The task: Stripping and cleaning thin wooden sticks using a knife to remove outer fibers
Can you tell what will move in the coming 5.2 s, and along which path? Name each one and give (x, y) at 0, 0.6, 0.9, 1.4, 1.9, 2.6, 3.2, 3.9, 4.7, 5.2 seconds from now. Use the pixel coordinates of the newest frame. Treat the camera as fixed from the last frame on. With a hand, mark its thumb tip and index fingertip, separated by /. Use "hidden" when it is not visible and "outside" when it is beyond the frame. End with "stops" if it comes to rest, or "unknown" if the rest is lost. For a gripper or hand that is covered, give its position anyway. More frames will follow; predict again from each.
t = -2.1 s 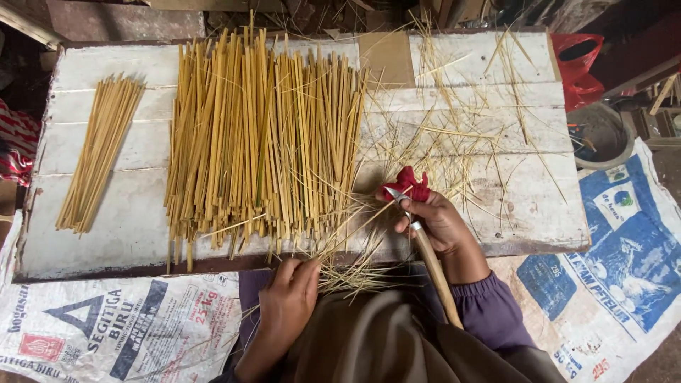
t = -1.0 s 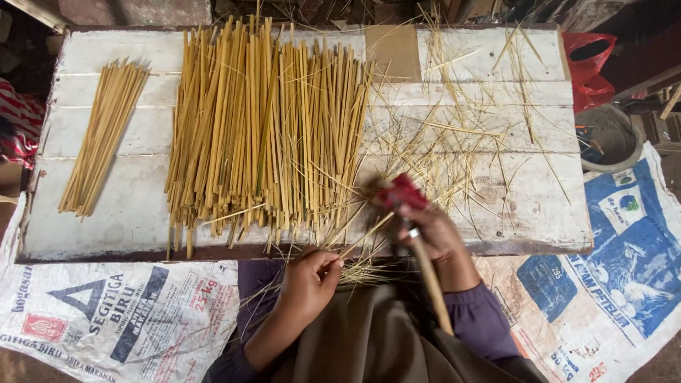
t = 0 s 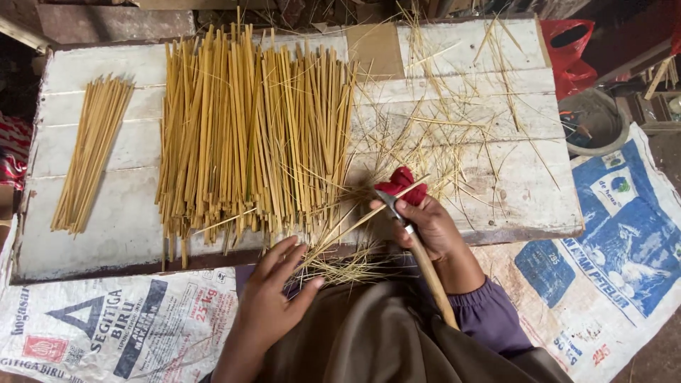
knife with long wooden handle: (421, 256) (407, 265) (435, 235) (418, 253) (375, 291) (431, 237) (451, 232) (376, 285) (375, 278) (377, 274)
thin bamboo stick: (367, 217) (355, 218) (361, 224) (355, 218) (356, 218) (350, 223) stops
left hand: (320, 285)/(306, 245) (325, 266)/(326, 262) (329, 270)/(331, 270) (329, 267)/(332, 258) (330, 267)/(336, 268) (322, 277)/(332, 269) (319, 276)/(321, 270) (324, 264)/(324, 265) (322, 263)/(319, 265) (322, 257)/(319, 259)
right hand: (397, 205)/(381, 191) (376, 218)/(361, 211) (412, 178)/(402, 159) (385, 199)/(370, 186) (340, 267)/(337, 267) (403, 173)/(398, 171) (433, 161)/(427, 142) (340, 255)/(332, 249) (346, 249)/(344, 253) (344, 243)/(328, 232)

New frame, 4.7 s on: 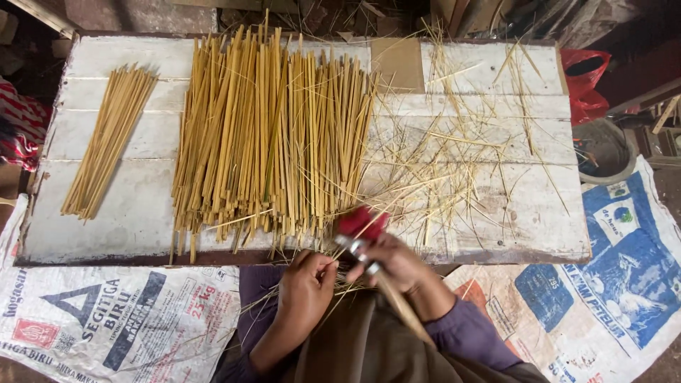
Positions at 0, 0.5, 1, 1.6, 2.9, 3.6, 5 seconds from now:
knife with long wooden handle: (386, 285) (388, 281) (396, 273) (424, 259) (438, 276) (383, 296) (435, 258)
thin bamboo stick: (365, 229) (364, 226) (363, 228) (369, 232) (245, 308) (364, 233) (372, 229)
left hand: (332, 266)/(330, 267) (333, 259)/(329, 261) (327, 261)/(323, 264) (326, 265)/(324, 268) (270, 283)/(262, 274) (331, 276)/(333, 275) (318, 285)/(318, 282)
right hand: (359, 254)/(356, 257) (357, 248)/(341, 235) (368, 235)/(364, 233) (402, 214)/(400, 216) (477, 200)/(401, 185) (347, 264)/(335, 252) (407, 208)/(394, 190)

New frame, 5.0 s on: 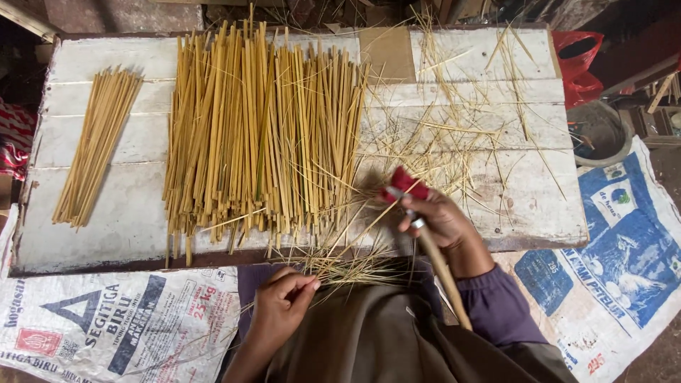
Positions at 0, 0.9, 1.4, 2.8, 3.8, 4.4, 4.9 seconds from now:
knife with long wooden handle: (433, 253) (391, 279) (418, 254) (288, 199) (426, 264) (410, 274) (415, 278)
thin bamboo stick: (367, 228) (361, 221) (340, 231) hidden (90, 153) hidden hidden
thin bamboo stick: hidden hidden hidden hidden (326, 152) (371, 217) (372, 227)
left hand: (316, 285)/(316, 282) (323, 261)/(326, 256) (285, 292)/(287, 287) (99, 196)/(62, 187) (287, 235)/(294, 227) (329, 270)/(328, 259) (336, 275)/(338, 267)
right hand: (403, 204)/(389, 186) (359, 239)/(361, 242) (386, 207)/(375, 204) (228, 152)/(207, 139) (414, 205)/(388, 203) (375, 225)/(372, 226) (379, 230)/(365, 224)

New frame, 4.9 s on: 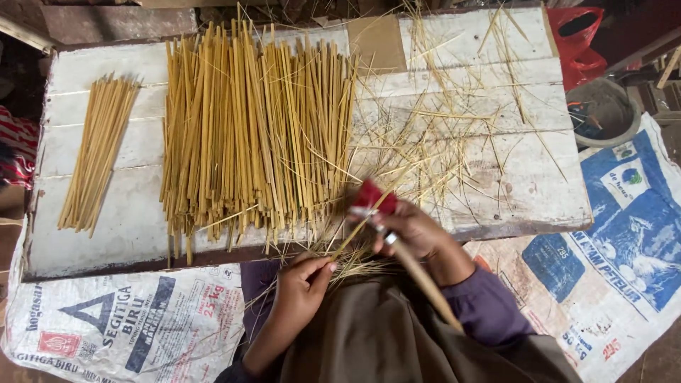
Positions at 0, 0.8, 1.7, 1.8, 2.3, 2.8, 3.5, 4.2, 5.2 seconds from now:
knife with long wooden handle: (412, 267) (435, 249) (452, 228) (412, 268) (387, 283) (381, 289) (444, 234) (388, 272) (386, 278)
left hand: (333, 268)/(335, 260) (329, 270)/(337, 262) (333, 274)/(346, 264) (333, 269)/(348, 264) (336, 270)/(341, 264) (334, 272)/(336, 261) (334, 280)/(333, 274) (332, 265)/(328, 265) (330, 262)/(327, 266)
right hand: (373, 220)/(359, 215) (403, 183)/(395, 184) (426, 160)/(415, 155) (373, 218)/(380, 234) (352, 248)/(341, 244) (343, 261)/(339, 264) (417, 173)/(401, 162) (357, 239)/(372, 252) (349, 244)/(338, 242)

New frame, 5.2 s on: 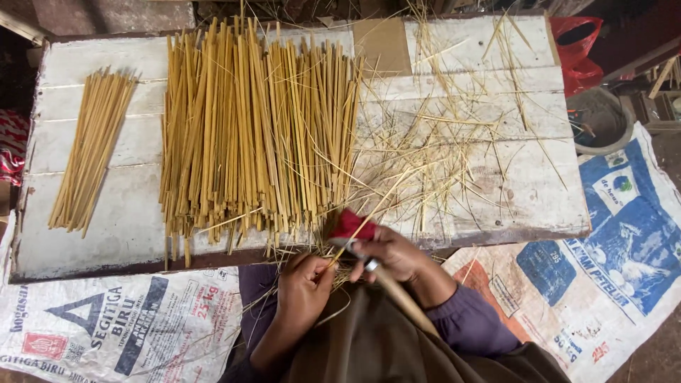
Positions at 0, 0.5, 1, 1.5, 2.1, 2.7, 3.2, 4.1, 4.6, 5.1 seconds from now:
knife with long wooden handle: (389, 284) (405, 273) (425, 256) (432, 250) (385, 293) (453, 262) (422, 281) (437, 248) (450, 241) (431, 248)
thin bamboo stick: (368, 219) (366, 221) (365, 226) (358, 227) (364, 227) (341, 232) (303, 247) (368, 223) (374, 228) (373, 223)
left hand: (332, 267)/(329, 271) (328, 268)/(323, 274) (321, 270)/(317, 276) (310, 268)/(310, 270) (336, 268)/(339, 264) (315, 247)/(335, 236) (317, 245)/(325, 230) (331, 272)/(332, 263) (340, 275)/(341, 279) (339, 270)/(341, 266)
right hand: (352, 249)/(341, 246) (371, 234)/(374, 243) (393, 208)/(379, 201) (398, 199)/(386, 196) (349, 265)/(343, 266) (439, 197)/(423, 177) (408, 202)/(372, 207) (407, 190)/(395, 187) (429, 180)/(416, 156) (401, 193)/(387, 182)

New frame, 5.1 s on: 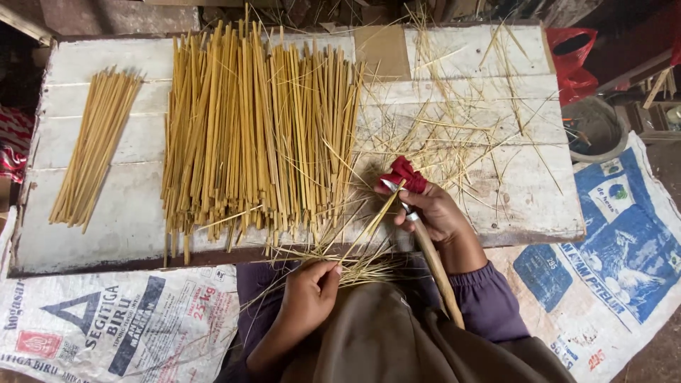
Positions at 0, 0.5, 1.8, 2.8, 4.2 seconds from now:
knife with long wooden handle: (429, 249) (422, 251) (421, 260) (388, 283) (415, 264)
thin bamboo stick: (372, 223) (369, 223) (366, 227) (346, 238) (348, 238)
left hand: (338, 270)/(340, 265) (335, 272)/(337, 266) (331, 277)/(340, 273) (325, 269)/(327, 265) (326, 262)/(321, 267)
right hand: (400, 194)/(387, 184) (392, 199)/(377, 188) (386, 211)/(374, 204) (357, 243)/(366, 248) (388, 213)/(377, 195)

